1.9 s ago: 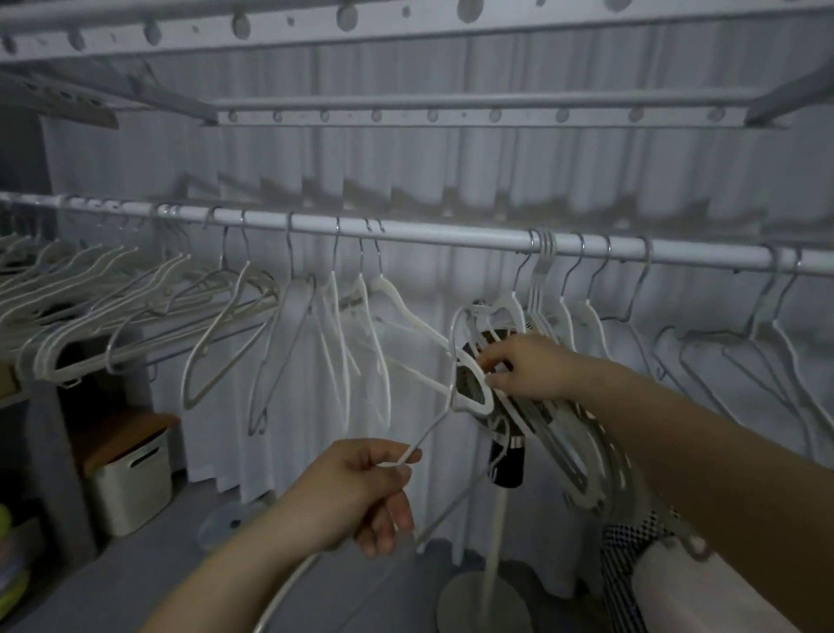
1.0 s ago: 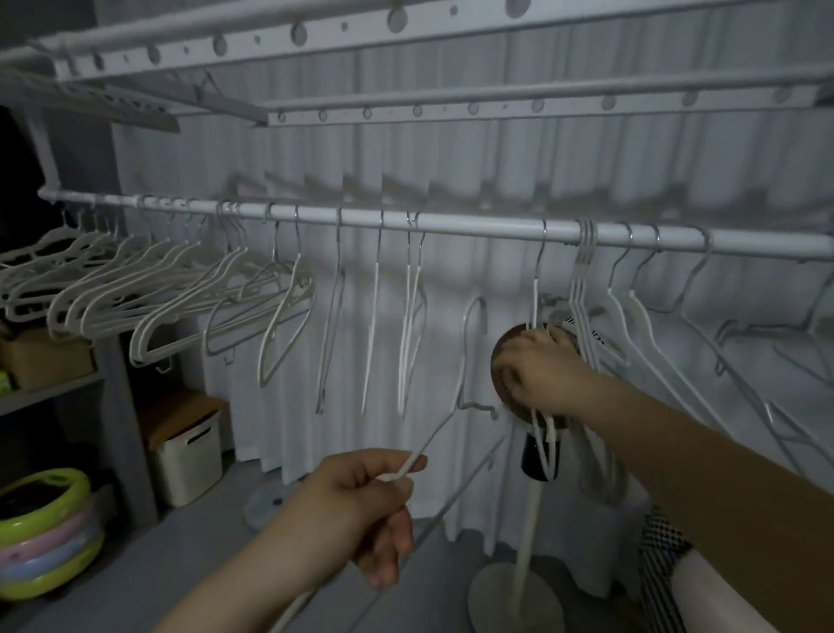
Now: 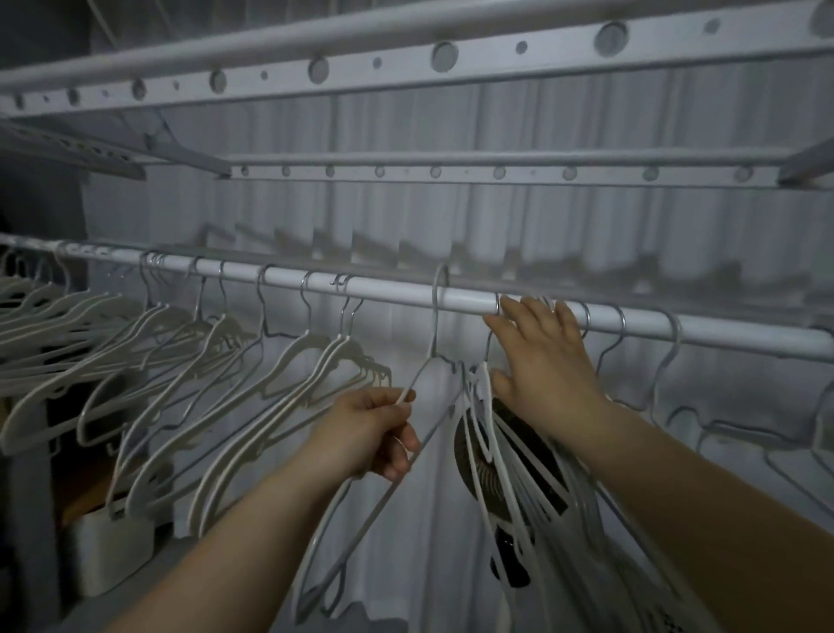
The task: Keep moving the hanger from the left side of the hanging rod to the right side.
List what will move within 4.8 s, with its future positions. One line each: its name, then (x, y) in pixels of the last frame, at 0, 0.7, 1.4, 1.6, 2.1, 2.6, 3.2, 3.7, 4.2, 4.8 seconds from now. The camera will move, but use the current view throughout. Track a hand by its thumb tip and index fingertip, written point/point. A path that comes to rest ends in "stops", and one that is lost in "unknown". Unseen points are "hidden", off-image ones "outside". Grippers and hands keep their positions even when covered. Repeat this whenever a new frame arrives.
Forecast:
gray wire hanger: (384, 476) (407, 484) (472, 488) (472, 488) (472, 488) hidden hidden hidden hidden (426, 463)
white plastic hanger: (300, 418) (285, 398) (356, 400) (366, 416) (168, 576) outside hidden outside (325, 485) (370, 434)
bunch of white and gray hangers: (547, 483) (490, 460) (536, 484) (536, 484) (536, 484) (536, 484) (536, 484) (536, 484) (549, 486) (523, 468)
left hand: (404, 402)/(419, 400) (294, 400)/(288, 362) (332, 383)/(336, 397) (337, 399)/(343, 412) (89, 554)/(64, 608) outside unknown
right hand: (485, 359)/(478, 300) (432, 321)/(438, 277) (463, 325)/(464, 280) (474, 334)/(473, 281) (327, 461)/(326, 405) outside outside (201, 497)/(203, 524) (473, 364)/(465, 310) (463, 333)/(455, 282)

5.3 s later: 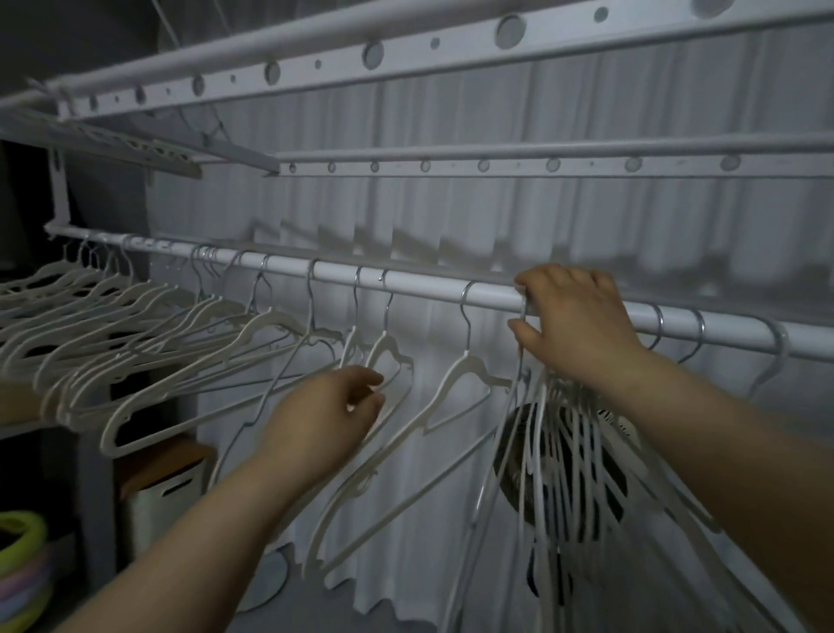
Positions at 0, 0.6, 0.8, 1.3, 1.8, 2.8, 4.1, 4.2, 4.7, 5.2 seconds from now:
gray wire hanger: (493, 502) (459, 497) (459, 497) (459, 497) (459, 497) hidden hidden hidden hidden hidden
white plastic hanger: (369, 385) (332, 400) (333, 403) (346, 401) (346, 528) outside outside outside (260, 437) (356, 416)
left hand: (382, 386)/(385, 365) (295, 428)/(285, 389) (286, 423)/(272, 397) (307, 386)/(313, 402) (264, 508)/(270, 535) unknown
right hand: (505, 313)/(509, 273) (500, 319)/(497, 282) (501, 319)/(498, 282) (506, 323)/(498, 283) (486, 379)/(473, 347) outside outside/(31, 573) (105, 591)/(174, 530) (433, 345)/(444, 280) (446, 320)/(453, 268)

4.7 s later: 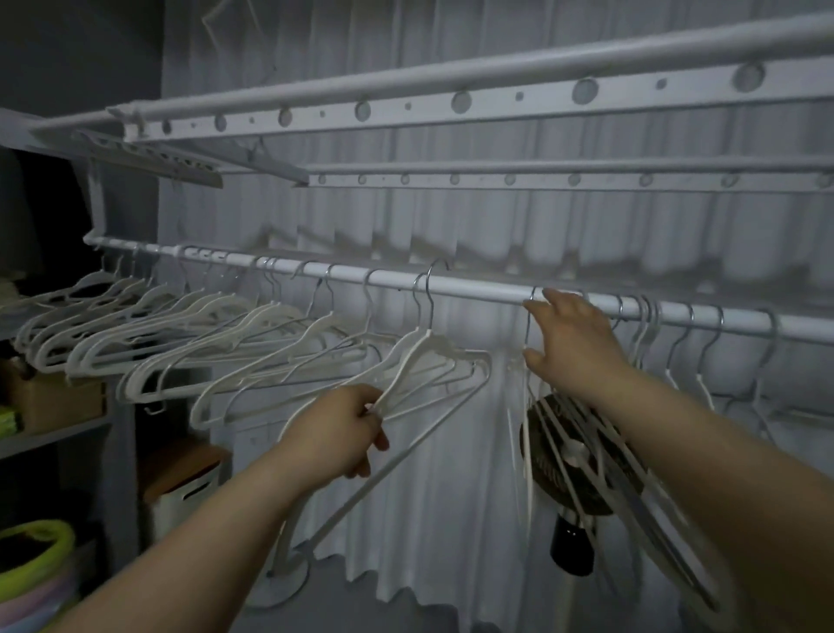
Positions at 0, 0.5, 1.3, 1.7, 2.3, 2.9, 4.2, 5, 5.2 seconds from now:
white plastic hanger: (388, 424) (450, 394) hidden hidden hidden hidden (316, 375) stops
gray wire hanger: hidden hidden hidden (237, 350) (258, 347) (199, 379) outside (64, 475) (146, 442)
left hand: (374, 410)/(396, 406) (429, 388)/(444, 384) (258, 323)/(270, 315) (202, 355)/(202, 334) (227, 320)/(232, 333) (117, 363)/(129, 368) outside (13, 460)/(51, 439) (104, 420)/(139, 405)
right hand: (516, 345)/(519, 290) (515, 323)/(517, 278) (360, 289)/(363, 253) (329, 293)/(335, 261) (347, 293)/(349, 261) (242, 340)/(249, 342) outside (91, 376)/(111, 401) (206, 335)/(213, 349)

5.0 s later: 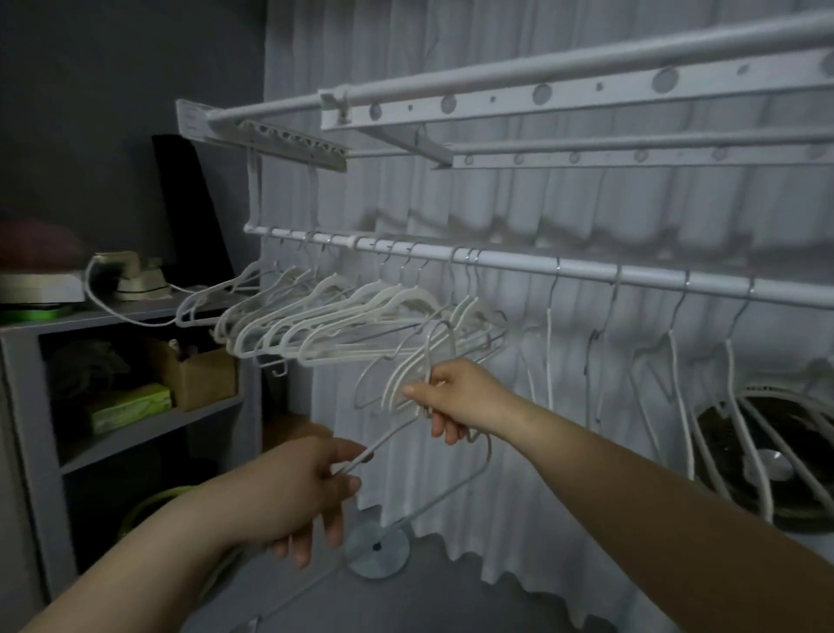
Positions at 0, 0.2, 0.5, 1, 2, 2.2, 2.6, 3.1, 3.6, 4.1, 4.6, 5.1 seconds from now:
gray wire hanger: (391, 483) (433, 448) (464, 381) (476, 367) (405, 349) (405, 355) (411, 351) hidden hidden hidden hidden hidden
white plastic hanger: (378, 324) (378, 324) (378, 324) (378, 324) (378, 324) (366, 328) (360, 323) (382, 321) (383, 345) (283, 360) (165, 416) (204, 472)
small bunch of white hangers: (443, 350) (443, 350) (443, 350) (443, 350) (417, 334) (413, 335) stops
left hand: (364, 470)/(381, 448) (408, 426)/(422, 410) (448, 370)/(459, 355) (480, 339)/(484, 330) (348, 309)/(346, 296) (341, 328)/(343, 324) (328, 319)/(331, 328) (352, 309)/(359, 320) (347, 329)/(353, 335) (210, 355)/(224, 362) (8, 408)/(12, 415) (88, 375)/(102, 426)
right hand: (395, 382)/(423, 409) (474, 337)/(475, 351) (539, 309)/(533, 271) (543, 294)/(538, 261) (446, 263)/(442, 231) (424, 266)/(428, 239) (448, 266)/(454, 246) (464, 269)/(471, 245) (451, 280)/(451, 268) (337, 343)/(338, 321) (191, 355)/(196, 362) (208, 369)/(197, 383)

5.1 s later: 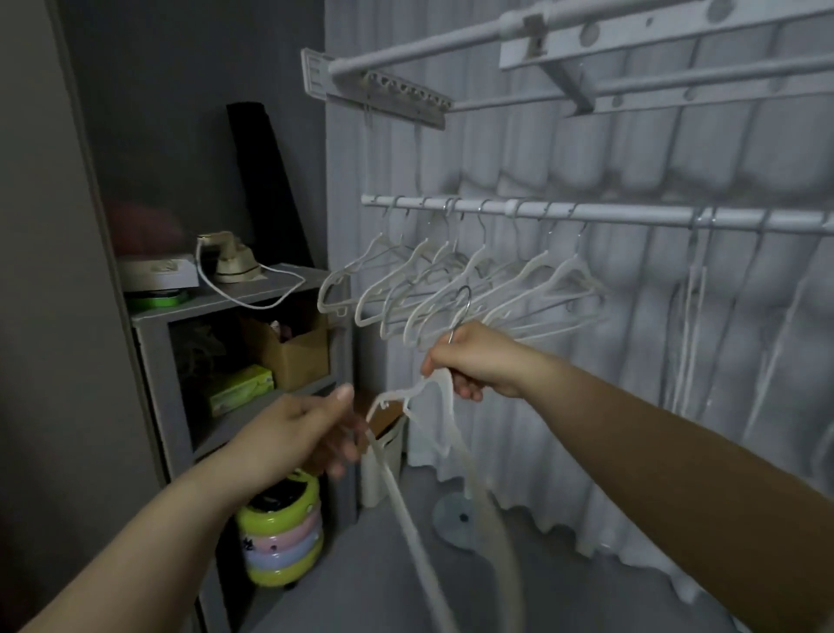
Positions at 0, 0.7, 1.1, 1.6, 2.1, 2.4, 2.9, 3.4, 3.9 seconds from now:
white plastic hanger: (437, 476) (471, 415) (533, 339) (599, 306) (610, 318) (600, 313) (603, 309) (597, 289) (633, 317)
white plastic hanger: (547, 298) (547, 298) (547, 298) (547, 298) (547, 298) (547, 298) (547, 298) (535, 296) (569, 299)
left hand: (354, 379)/(371, 437) (469, 411)/(485, 411) (511, 330)/(532, 326) (583, 300)/(607, 290) (606, 314)/(625, 304) (587, 306)/(610, 301) (577, 278)/(591, 289) (523, 290)/(519, 281) (552, 280)/(548, 283)
right hand: (428, 362)/(421, 379) (498, 334)/(506, 352) (589, 246)/(581, 244) (652, 227)/(651, 206) (630, 223)/(632, 191) (628, 231)/(632, 198) (616, 231)/(616, 191) (614, 225)/(622, 201) (645, 219)/(652, 204)

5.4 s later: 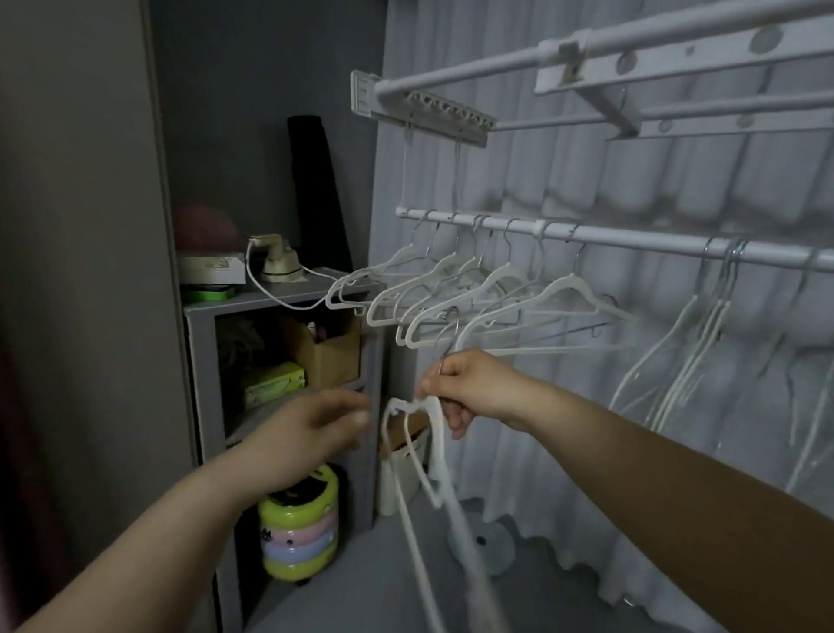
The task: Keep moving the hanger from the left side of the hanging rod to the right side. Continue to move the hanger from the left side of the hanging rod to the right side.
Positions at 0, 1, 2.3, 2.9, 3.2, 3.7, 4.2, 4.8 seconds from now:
white plastic hanger: (437, 489) (522, 389) (637, 354) (660, 334) (633, 351) (606, 349) (648, 331) (648, 331)
white plastic hanger: (547, 320) (547, 320) (563, 314) (566, 321) (584, 330) (543, 318) (562, 322) (460, 346)
small bunch of white hangers: (697, 365) (697, 365) (697, 365) (697, 365) (697, 365) (690, 362) (680, 380) (680, 380)
left hand: (370, 415)/(386, 407) (517, 370)/(546, 360) (563, 289)/(557, 277) (548, 305)/(549, 315) (566, 308)/(565, 319) (519, 298)/(518, 308) (543, 298)/(542, 299) (413, 313)/(421, 317)
right hand: (415, 384)/(407, 399) (580, 308)/(580, 325) (664, 258)/(676, 227) (668, 255)/(678, 233) (666, 262)/(661, 231) (622, 255)/(618, 222) (667, 262)/(662, 226) (487, 319)/(494, 331)

